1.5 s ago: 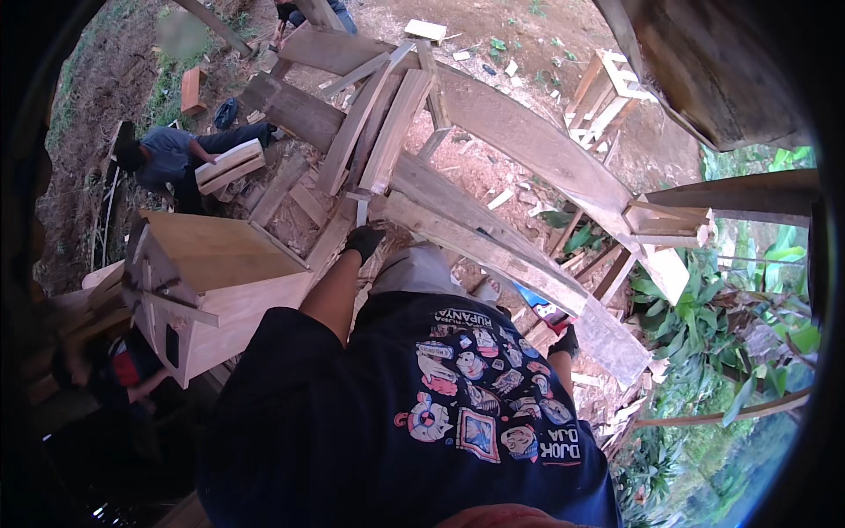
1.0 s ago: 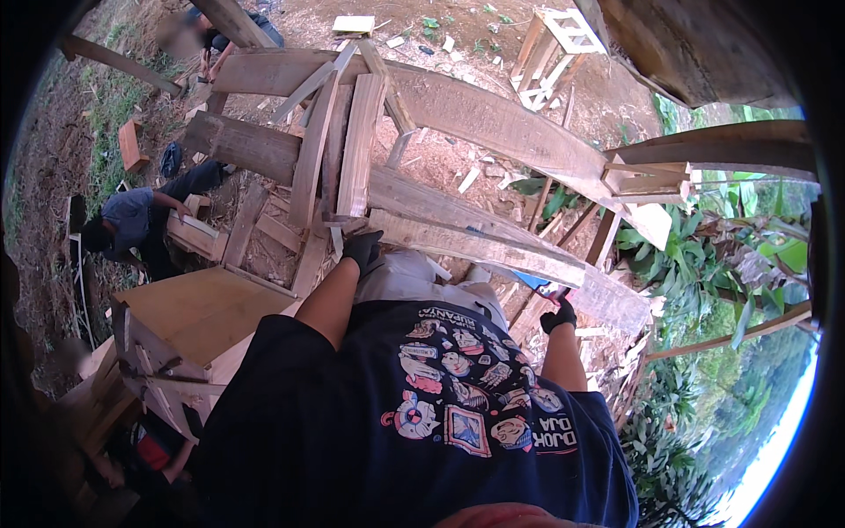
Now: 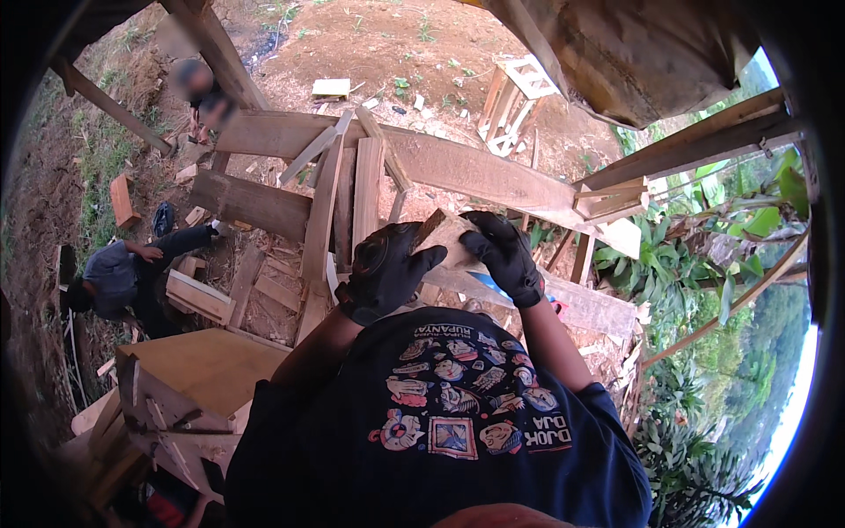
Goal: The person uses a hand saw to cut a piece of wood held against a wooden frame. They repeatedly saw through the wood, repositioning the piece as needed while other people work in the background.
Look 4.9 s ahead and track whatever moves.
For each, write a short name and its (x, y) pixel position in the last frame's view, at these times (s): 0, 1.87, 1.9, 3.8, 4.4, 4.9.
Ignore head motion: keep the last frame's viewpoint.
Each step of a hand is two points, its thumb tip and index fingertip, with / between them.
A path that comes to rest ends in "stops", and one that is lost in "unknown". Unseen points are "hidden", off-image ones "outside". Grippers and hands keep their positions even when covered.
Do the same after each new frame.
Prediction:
long pale wooden plank: (446, 240) (455, 219) (458, 217) (362, 220) (397, 211) (402, 211)
hand saw with red handle: (502, 288) (502, 288) (502, 288) (502, 288) (502, 288) (525, 297)
left hand: (441, 250)/(423, 226) (463, 211)/(439, 183) (466, 211)/(440, 183) (283, 209)/(269, 182) (357, 181)/(325, 152) (345, 174)/(312, 152)
right hand: (464, 244)/(464, 217) (467, 202)/(473, 177) (468, 202)/(474, 176) (650, 303)/(639, 302) (520, 244)/(524, 224) (528, 317)/(542, 317)

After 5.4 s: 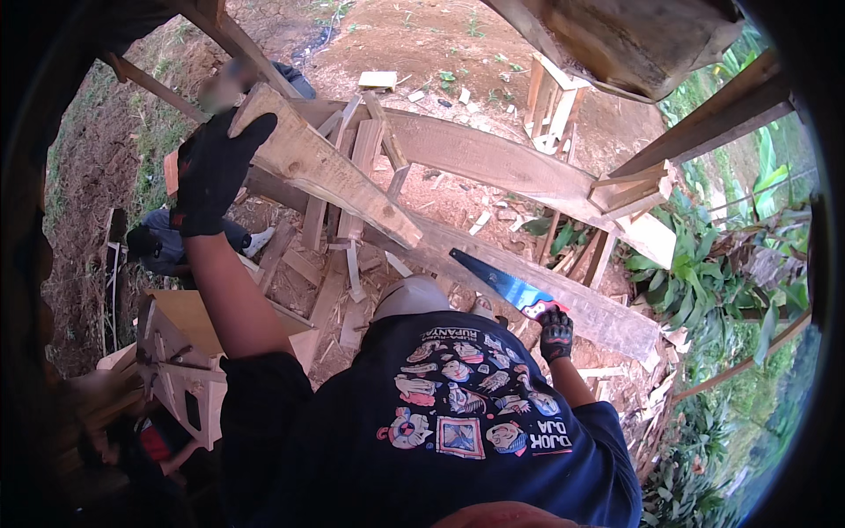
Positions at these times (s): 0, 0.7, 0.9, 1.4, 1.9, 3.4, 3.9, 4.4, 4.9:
long pale wooden plank: (333, 174) (356, 180) (360, 178) (380, 180) (369, 176) (362, 173) (372, 170) (374, 178) (383, 177)
hand saw with red handle: (515, 289) (543, 298) (548, 292) (696, 192) (494, 141) (424, 169) (432, 186) (440, 187) (462, 181)
left hand: (269, 119)/(251, 115) (296, 120)/(277, 74) (296, 125)/(286, 76) (318, 123)/(311, 80) (333, 120)/(327, 78) (327, 123)/(320, 74) (345, 120)/(338, 74) (333, 124)/(322, 81) (338, 125)/(325, 82)
right hand: (545, 327)/(544, 314) (560, 331)/(552, 309) (558, 319)/(563, 302) (525, 243)/(522, 180) (428, 174)/(425, 135) (422, 217)/(415, 181) (428, 222)/(426, 188) (439, 230)/(433, 200) (445, 219)/(440, 190)

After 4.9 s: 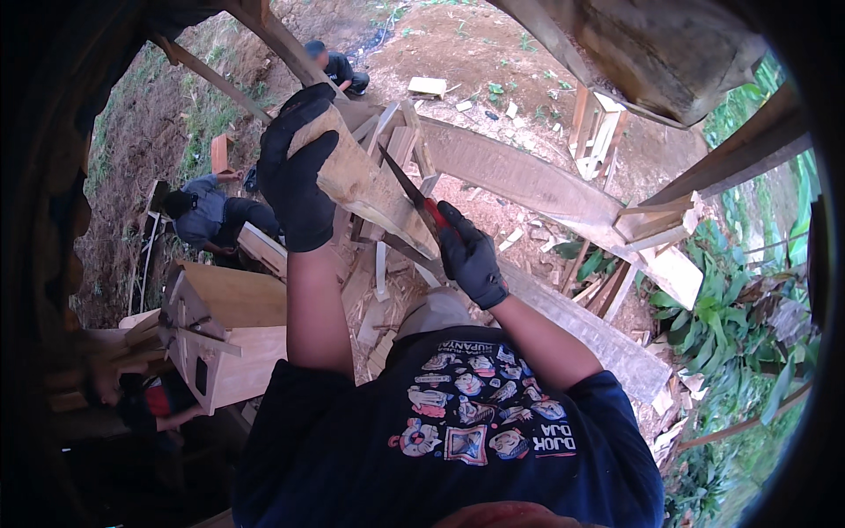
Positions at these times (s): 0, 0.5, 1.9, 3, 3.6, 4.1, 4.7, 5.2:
long pale wooden plank: (367, 187) (360, 187) (338, 204) (341, 192) (333, 201) (325, 203) stops
hand saw with red handle: (419, 197) (413, 198) (389, 187) (388, 188) (383, 174) (379, 171) (377, 143) (379, 167)
left hand: (327, 139)/(320, 101) (309, 145)/(304, 106) (301, 170)/(290, 130) (311, 163)/(296, 123) (291, 173)/(276, 135) (286, 175)/(267, 138) (281, 173)/(268, 138) (276, 179)/(259, 140)
right hand: (445, 230)/(445, 202) (439, 233)/(438, 204) (418, 220)/(421, 196) (413, 226)/(415, 201) (413, 215)/(415, 194) (411, 213)/(412, 186) (419, 210)/(419, 172) (415, 228)/(416, 197)

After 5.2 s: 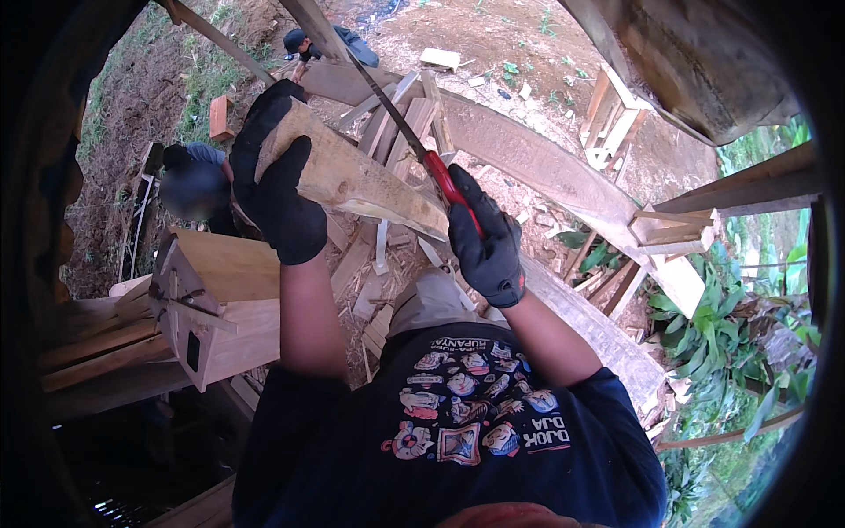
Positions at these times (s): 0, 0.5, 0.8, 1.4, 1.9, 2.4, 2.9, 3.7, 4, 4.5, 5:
long pale wooden plank: (357, 178) (360, 181) (359, 185) (367, 180) (371, 180) (366, 175) (361, 173) (360, 173) (360, 182) (362, 184) (374, 182)
hand saw with red handle: (415, 141) (410, 175) (412, 143) (411, 175) (429, 200) (440, 200) (439, 195) (440, 203) (437, 143) (435, 158) (455, 183)
left hand: (299, 146)/(279, 97) (306, 150)/(284, 97) (301, 157)/(286, 102) (323, 151)/(302, 95) (322, 141)/(296, 88) (314, 146)/(290, 92) (307, 134)/(281, 84) (304, 135)/(278, 87) (306, 147)/(272, 97) (308, 147)/(277, 95) (323, 152)/(292, 93)
right hand: (450, 214)/(452, 179) (445, 219)/(443, 189) (452, 210)/(450, 176) (444, 225)/(447, 192) (445, 230)/(449, 202) (454, 227)/(454, 201) (453, 226)/(453, 205) (450, 232)/(452, 204) (467, 210)/(465, 173) (470, 224)/(466, 189) (478, 239)/(478, 209)

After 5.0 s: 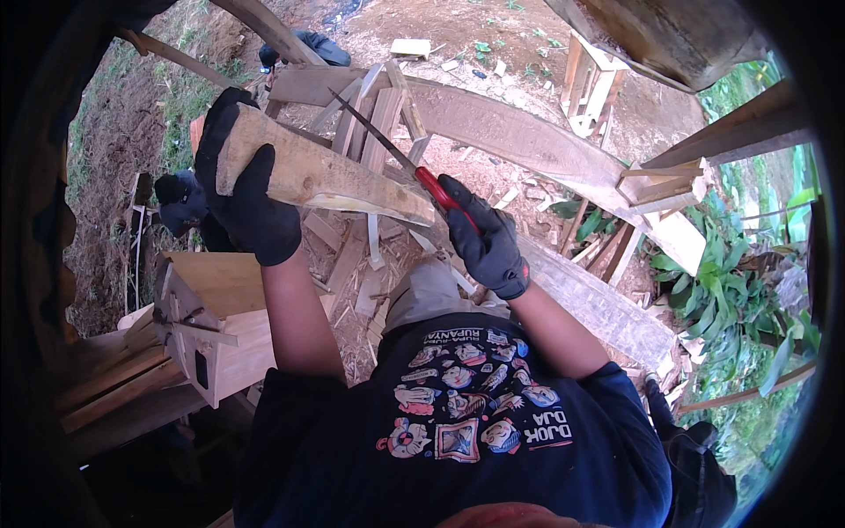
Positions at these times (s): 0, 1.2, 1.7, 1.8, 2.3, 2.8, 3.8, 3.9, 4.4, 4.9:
long pale wooden plank: (323, 176) (314, 185) (331, 182) (326, 187) (333, 252) (338, 282) (392, 245) (390, 245) (375, 248) (351, 231)
hand saw with red handle: (407, 162) (506, 239) (540, 276) (535, 275) (586, 331) stops
thin wood sliver: hidden hidden hidden hidden hidden (474, 254) (581, 253) (585, 251) hidden hidden
left hand: (269, 155)/(234, 105) (262, 159)/(226, 122) (254, 150)/(224, 108) (247, 157)/(215, 116) (109, 308)/(91, 226) (118, 319)/(104, 242) (132, 248)/(123, 186) (131, 248)/(121, 188) (131, 243)/(120, 193) (101, 288)/(87, 229)
right hand: (450, 218)/(446, 187) (553, 256)/(542, 255) (587, 291)/(598, 293) (583, 287)/(598, 289) (481, 249)/(512, 215) (495, 270)/(500, 262) (611, 239)/(601, 242) (620, 235)/(612, 248) (635, 280)/(637, 290) (548, 241)/(566, 215)

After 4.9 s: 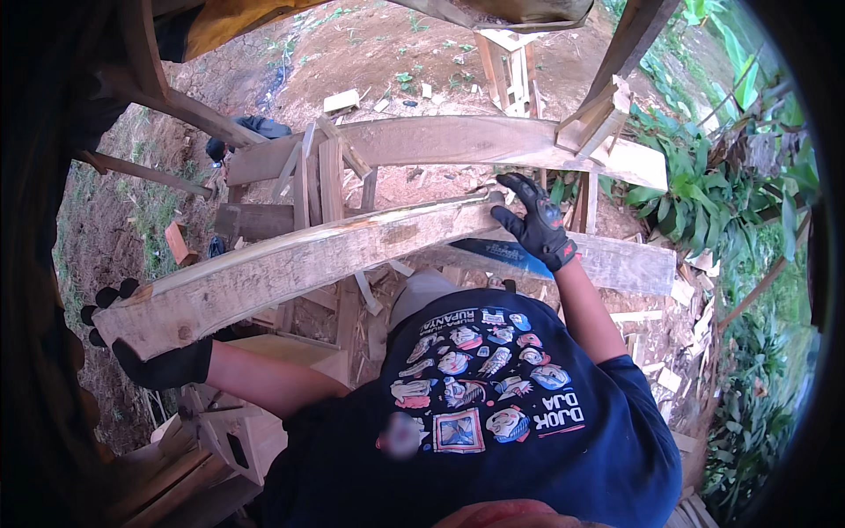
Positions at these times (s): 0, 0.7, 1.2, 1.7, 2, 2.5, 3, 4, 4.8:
long pale wooden plank: (317, 259) (306, 281) (314, 277) (297, 278) (318, 247) (319, 237) (314, 258) (232, 208) (364, 212)
left hand: (116, 349)/(97, 303) (129, 359)/(101, 312) (125, 361)/(98, 310) (133, 349)/(100, 299) (168, 284)/(134, 237) (236, 253)/(202, 215) (168, 332)/(152, 235) (111, 374)/(105, 339) (282, 258)/(278, 251)
right hand: (498, 210)/(504, 181) (504, 223)/(506, 215) (424, 272)/(421, 217) (435, 242)/(423, 236) (463, 196)/(458, 196) (538, 257)/(547, 247) (467, 228)/(465, 198) (640, 248)/(629, 260) (566, 260)/(588, 262)

